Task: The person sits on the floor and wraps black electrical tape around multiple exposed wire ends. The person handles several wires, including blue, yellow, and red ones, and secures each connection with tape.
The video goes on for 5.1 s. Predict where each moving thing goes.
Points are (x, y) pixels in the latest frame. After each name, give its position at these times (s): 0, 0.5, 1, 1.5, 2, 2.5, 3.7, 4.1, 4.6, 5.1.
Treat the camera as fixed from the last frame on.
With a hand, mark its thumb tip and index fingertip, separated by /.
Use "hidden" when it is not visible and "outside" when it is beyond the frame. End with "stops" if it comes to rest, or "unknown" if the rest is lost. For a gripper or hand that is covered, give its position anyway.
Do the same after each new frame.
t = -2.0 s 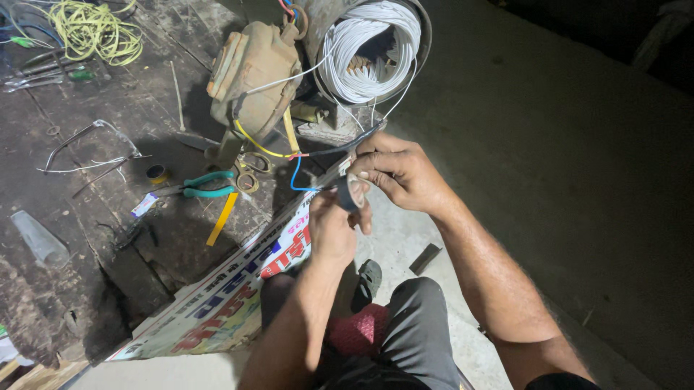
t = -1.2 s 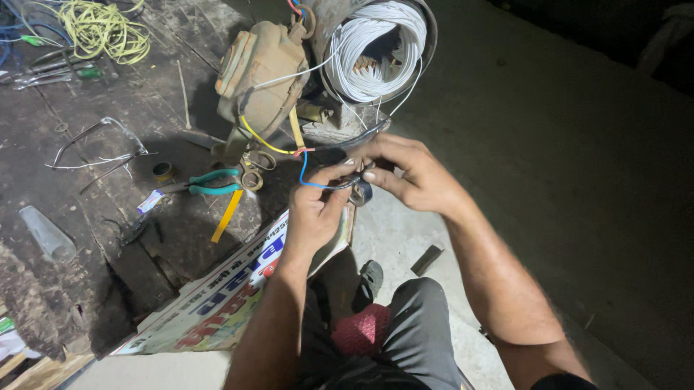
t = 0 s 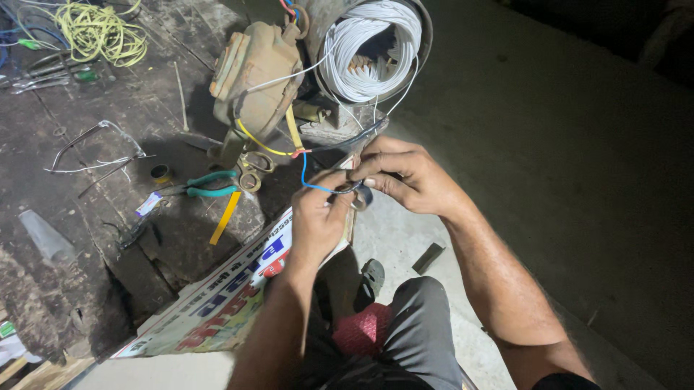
black electrical tape roll: (360, 196) (338, 176) (356, 195) (343, 195) (344, 186) (361, 210) (348, 213) (339, 174) (354, 210) (346, 180)
left hand: (347, 190)/(349, 173) (332, 176)/(342, 171) (347, 187)/(343, 170) (342, 194)/(355, 207) (343, 195)/(347, 152) (349, 203)/(352, 188) (344, 204)/(356, 202) (326, 186)/(331, 162) (343, 204)/(343, 188) (327, 181)/(349, 171)
right hand: (365, 182)/(358, 175) (355, 185)/(354, 172) (361, 185)/(355, 174) (360, 193)/(354, 184) (347, 178)/(358, 175) (361, 189)/(355, 184) (360, 197)/(355, 190) (349, 194)/(360, 185) (363, 198)/(356, 191) (351, 200)/(360, 187)

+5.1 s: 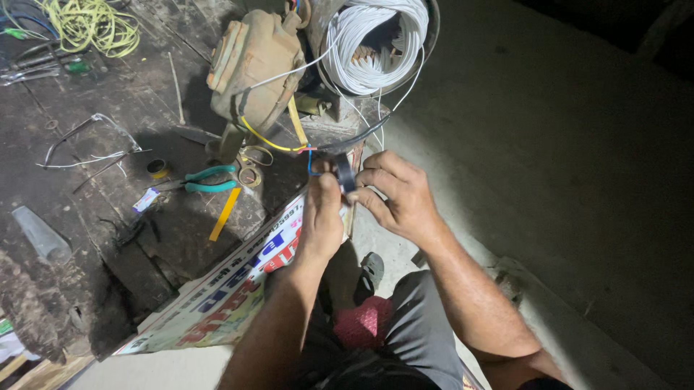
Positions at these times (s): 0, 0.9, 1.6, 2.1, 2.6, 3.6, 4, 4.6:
black electrical tape roll: (344, 174) (346, 214) (350, 174) (346, 208) (356, 203) (324, 176) (331, 205) (366, 376)
blue wire: (310, 169) (318, 173) (320, 170) (319, 170) (321, 168) (293, 154) (310, 181) (294, 154)
left hand: (325, 175)/(347, 165) (336, 204)/(350, 194) (348, 190)/(356, 155) (338, 210)/(346, 189) (346, 228)/(339, 205) (318, 192)/(320, 163) (316, 187)/(320, 157) (308, 175)/(308, 172)
right hand: (349, 194)/(358, 181) (360, 198)/(354, 191) (352, 184)/(369, 186) (360, 198)/(357, 188) (365, 198)/(368, 187) (347, 177)/(360, 167) (333, 198)/(323, 180) (350, 342)/(347, 347)

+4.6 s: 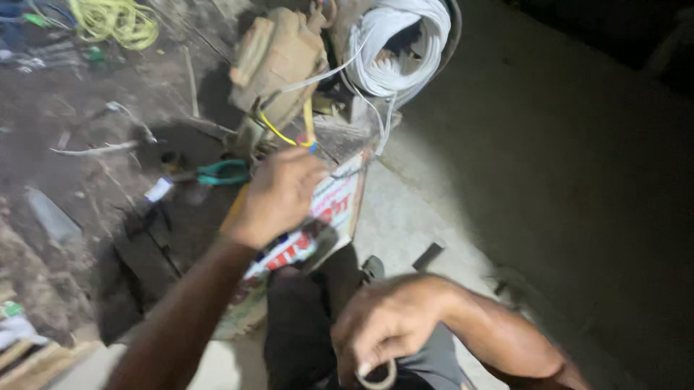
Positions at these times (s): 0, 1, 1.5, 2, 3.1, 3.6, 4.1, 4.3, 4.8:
black electrical tape roll: (376, 372) (375, 244) (378, 219) (384, 215) (365, 158) (349, 165) (349, 174) (346, 181) (350, 190)
blue wire: (312, 149) (313, 152) (298, 149) stops
yellow wire: (276, 131) (276, 131) (276, 131) (276, 131) (314, 174) (323, 177) (332, 181) (330, 177) (326, 169)
left hand: (322, 172)/(322, 168) (336, 192)/(335, 182) (367, 227)/(368, 201) (308, 186)/(304, 188) (334, 177)/(337, 155) (324, 179)/(323, 146) (330, 169)/(329, 158) (329, 172)/(328, 164) (329, 185)/(329, 174)
right hand: (362, 338)/(357, 343) (375, 237)/(364, 228) (382, 213)/(381, 198) (377, 206)/(372, 190) (361, 150)/(356, 145) (350, 154)/(343, 145) (348, 163)/(345, 151) (344, 171)/(342, 160) (347, 180)/(342, 170)

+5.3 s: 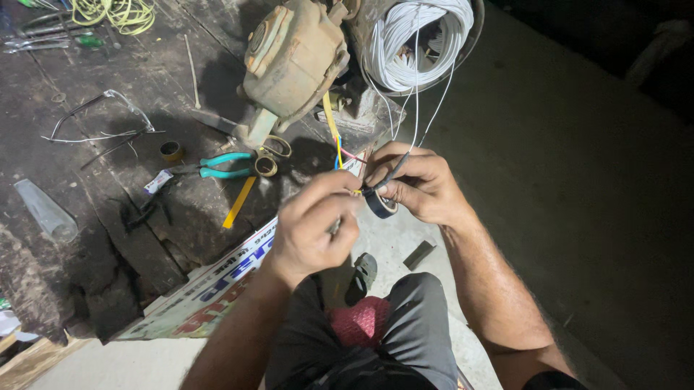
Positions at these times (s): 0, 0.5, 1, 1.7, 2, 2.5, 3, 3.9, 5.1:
black electrical tape roll: (381, 202) (384, 201) (385, 206) (355, 191) (343, 149) (368, 194) (365, 207) (371, 188) (364, 174)
yellow wire: (340, 161) (338, 149) (334, 151) (328, 154) (327, 155) (328, 153) (327, 154) (333, 150) (332, 149)
left hand: (352, 207)/(356, 198) (367, 189)/(368, 169) (365, 201)/(358, 192) (346, 200)/(346, 181) (357, 190)/(345, 193) (350, 187)/(341, 183) (355, 194)/(343, 178) (353, 195)/(345, 177) (343, 180)/(340, 168)
right hand: (376, 193)/(373, 183) (381, 190)/(379, 181) (379, 196)/(374, 178) (362, 220)/(373, 180) (351, 154)/(377, 157) (369, 192)/(356, 177) (389, 211)/(368, 191) (371, 180)/(361, 167) (368, 173)/(347, 151)

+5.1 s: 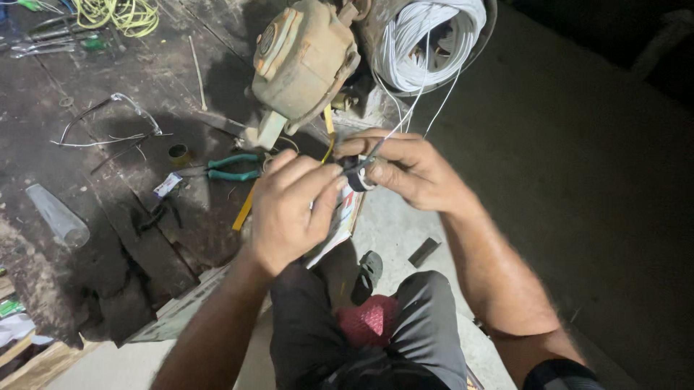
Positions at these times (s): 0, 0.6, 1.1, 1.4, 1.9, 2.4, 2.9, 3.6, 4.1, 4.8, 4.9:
black electrical tape roll: (361, 175) (372, 190) (336, 175) (354, 161) (359, 168) (363, 159) (370, 157) (386, 193) (369, 169) (387, 192) (372, 186)
left hand: (340, 182)/(337, 170) (347, 185)/(345, 178) (336, 196)/(333, 195) (338, 190)/(339, 178) (345, 191)/(337, 170) (356, 181)/(351, 166) (361, 181)/(353, 155) (349, 192)/(355, 168) (361, 184)/(358, 167) (353, 181)/(354, 168) (342, 189)/(343, 177)
right hand: (365, 174)/(344, 153) (370, 183)/(366, 175) (350, 189)/(359, 167) (345, 144)/(342, 128) (372, 162)/(373, 149) (374, 170)/(383, 151) (394, 155)/(397, 123) (397, 176)/(380, 192) (367, 145)/(350, 145) (390, 172)/(378, 180) (410, 198)/(379, 192)

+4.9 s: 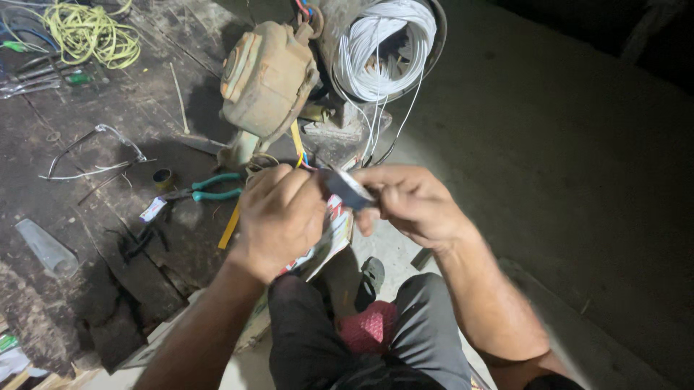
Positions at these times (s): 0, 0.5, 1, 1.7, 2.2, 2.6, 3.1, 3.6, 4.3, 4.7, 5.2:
black electrical tape roll: (350, 188) (346, 173) (367, 183) (351, 172) (372, 182) (334, 153) (359, 176) (359, 172) (368, 173) (350, 165) (360, 168)
left hand: (322, 193)/(322, 181) (340, 185)/(328, 172) (337, 175)/(332, 158) (340, 183)/(333, 168) (337, 179)/(335, 165) (340, 186)/(324, 191) (340, 179)/(334, 169) (337, 183)/(331, 174) (340, 168)/(340, 168) (341, 179)/(332, 173) (337, 170)/(335, 170)
right hand: (386, 198)/(359, 194) (349, 156)/(322, 154) (358, 167)/(349, 163) (348, 156)/(329, 156) (360, 166)/(355, 166) (343, 168)/(352, 153) (363, 171)/(350, 154) (389, 190)/(364, 174) (364, 165)/(355, 156) (379, 174)/(354, 159) (359, 162)/(343, 148)

